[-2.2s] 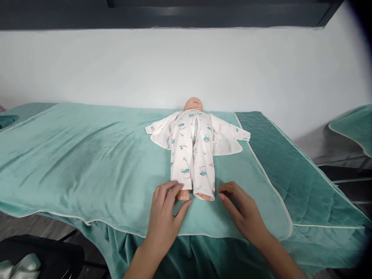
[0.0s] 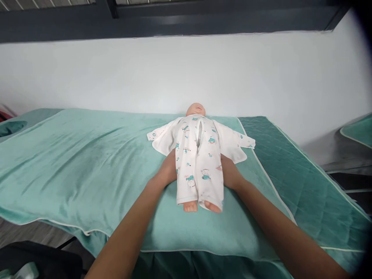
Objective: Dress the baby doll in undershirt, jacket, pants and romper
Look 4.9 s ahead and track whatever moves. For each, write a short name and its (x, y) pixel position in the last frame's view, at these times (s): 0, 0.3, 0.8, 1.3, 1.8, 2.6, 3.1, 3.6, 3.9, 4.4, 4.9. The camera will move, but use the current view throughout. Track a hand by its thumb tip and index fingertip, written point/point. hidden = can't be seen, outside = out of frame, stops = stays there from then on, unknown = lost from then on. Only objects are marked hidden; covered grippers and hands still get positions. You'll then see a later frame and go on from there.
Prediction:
white printed baby jacket: (224, 139) (224, 139) (225, 144) (224, 140) (196, 138) (197, 147) (197, 146) (197, 146) (197, 147) (197, 147) (196, 144)
white printed baby pants: (199, 164) (198, 165) (195, 174) stops
left hand: (190, 161)/(190, 152) (181, 163)/(181, 161) (165, 156)/(166, 155) (160, 133)/(161, 132) (186, 156)/(186, 152) (195, 115)/(194, 117) (195, 112)/(195, 114) (195, 114)/(194, 115) (199, 114)/(195, 114) (193, 118)/(195, 115) (193, 124)/(193, 125)
right hand: (207, 167)/(203, 160) (207, 169)/(204, 158) (227, 161)/(225, 163) (236, 138)/(239, 141) (208, 159)/(207, 154) (199, 116)/(203, 119) (199, 112)/(198, 115) (196, 115)/(196, 116) (194, 120)/(195, 118) (194, 121)/(195, 115) (198, 128)/(200, 125)

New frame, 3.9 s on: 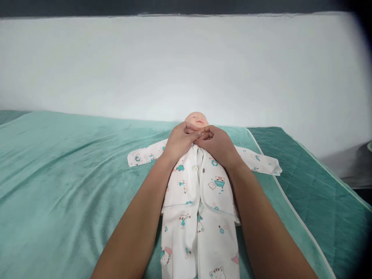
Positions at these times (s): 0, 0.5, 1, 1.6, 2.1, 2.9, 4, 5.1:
white printed baby jacket: (199, 174) (200, 174) (199, 177) (199, 178) (200, 179) (198, 180) (197, 186) (200, 187)
left hand: (204, 132)/(198, 131) (196, 136)/(197, 132) (197, 150)/(196, 150) (202, 148)/(200, 150) (202, 151)/(198, 152) (199, 153)/(197, 150) (203, 173)/(200, 174) (201, 176)/(199, 176)
right hand: (197, 140)/(198, 136) (197, 142)/(197, 133) (203, 156)/(206, 149) (207, 150)/(204, 151) (201, 157)/(202, 151) (200, 164)/(201, 152) (204, 165)/(210, 184) (207, 160)/(205, 170)

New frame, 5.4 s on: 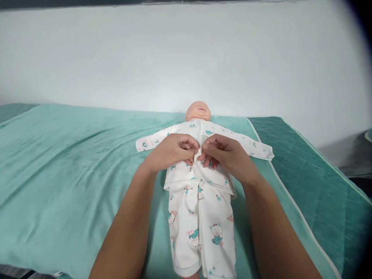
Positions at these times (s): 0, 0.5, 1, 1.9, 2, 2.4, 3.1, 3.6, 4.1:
white printed baby pants: (202, 226) (202, 226) (202, 226) (202, 226) (202, 226) (202, 226) (199, 232) (200, 219) (201, 227)
left hand: (195, 155)/(200, 152) (195, 156)/(195, 151) (153, 146)/(157, 134) (135, 154)/(135, 141) (138, 164)/(138, 149) (174, 258)/(175, 249) outside outside/(213, 278) outside
right hand: (203, 145)/(203, 150) (207, 144)/(209, 147) (224, 139)/(222, 129) (254, 166)/(261, 155) (250, 172)/(256, 158) outside/(216, 270) outside outside/(230, 268) outside

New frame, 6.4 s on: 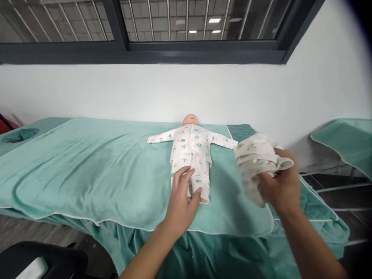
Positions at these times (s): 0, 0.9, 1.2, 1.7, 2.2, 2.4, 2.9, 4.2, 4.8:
crumpled cream romper: (260, 164) (251, 159) stops
left hand: (197, 188)/(195, 170) (189, 125)/(193, 124) (189, 125)/(193, 123) (189, 125)/(194, 123) (189, 127)/(195, 125) (189, 126)/(193, 123) (188, 129)/(190, 130) (190, 131)/(193, 130) (189, 133)/(194, 131)
right hand: (253, 167)/(262, 152) (195, 127)/(193, 124) (193, 128)/(191, 124) (193, 127)/(190, 126) (195, 127)/(195, 125) (194, 127)/(193, 123) (195, 129)/(195, 131) (195, 132)/(192, 128) (193, 133)/(192, 132)

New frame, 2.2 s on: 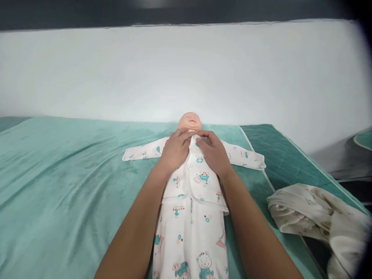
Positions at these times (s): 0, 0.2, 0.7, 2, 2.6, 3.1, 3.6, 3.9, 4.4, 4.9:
white printed baby jacket: (192, 170) (192, 171) (191, 171) (192, 173) (190, 173) (189, 173) (188, 173) (190, 175) (189, 176) (186, 177)
left hand: (188, 138)/(198, 133) (188, 138)/(194, 131) (187, 144)/(189, 146) (189, 149)/(195, 146) (187, 152)/(197, 149) (188, 151)/(193, 150) (189, 155)/(188, 161) (191, 167)/(190, 169) (191, 167)/(189, 170) (192, 165)/(197, 166)
right hand: (199, 139)/(197, 135) (197, 140)/(195, 131) (198, 145)/(198, 148) (200, 151)/(193, 144) (196, 152)/(193, 149) (194, 152)/(196, 152) (198, 148)/(200, 154) (194, 166)/(194, 167) (192, 170)/(193, 169) (191, 168)/(193, 167)

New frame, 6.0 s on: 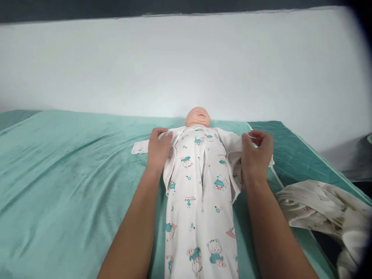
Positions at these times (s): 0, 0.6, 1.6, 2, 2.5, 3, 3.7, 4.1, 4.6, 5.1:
baby doll: (199, 160) (199, 160) (199, 160) (196, 163) (200, 162) (211, 161) (208, 163) (201, 162) (201, 161) (197, 159)
white printed baby jacket: (231, 159) (229, 162) (233, 165) (231, 148) (166, 173) (170, 168) (172, 174) (168, 173) (233, 161) (233, 157)
left hand: (170, 134)/(167, 132) (154, 137)/(158, 137) (160, 144)/(168, 134) (160, 143)/(164, 136) (161, 142)/(164, 141) (153, 144)/(160, 138) (162, 145)/(164, 135) (162, 144)/(162, 138) (211, 138)/(217, 136) (222, 145)/(223, 141)
right hand: (242, 136)/(248, 132) (224, 136)/(219, 134) (224, 147)/(218, 136) (169, 142)/(168, 143) (168, 146)/(168, 147) (176, 137)/(172, 137) (171, 141)/(166, 138) (220, 137)/(220, 130) (239, 142)/(234, 137) (239, 139)/(238, 139)

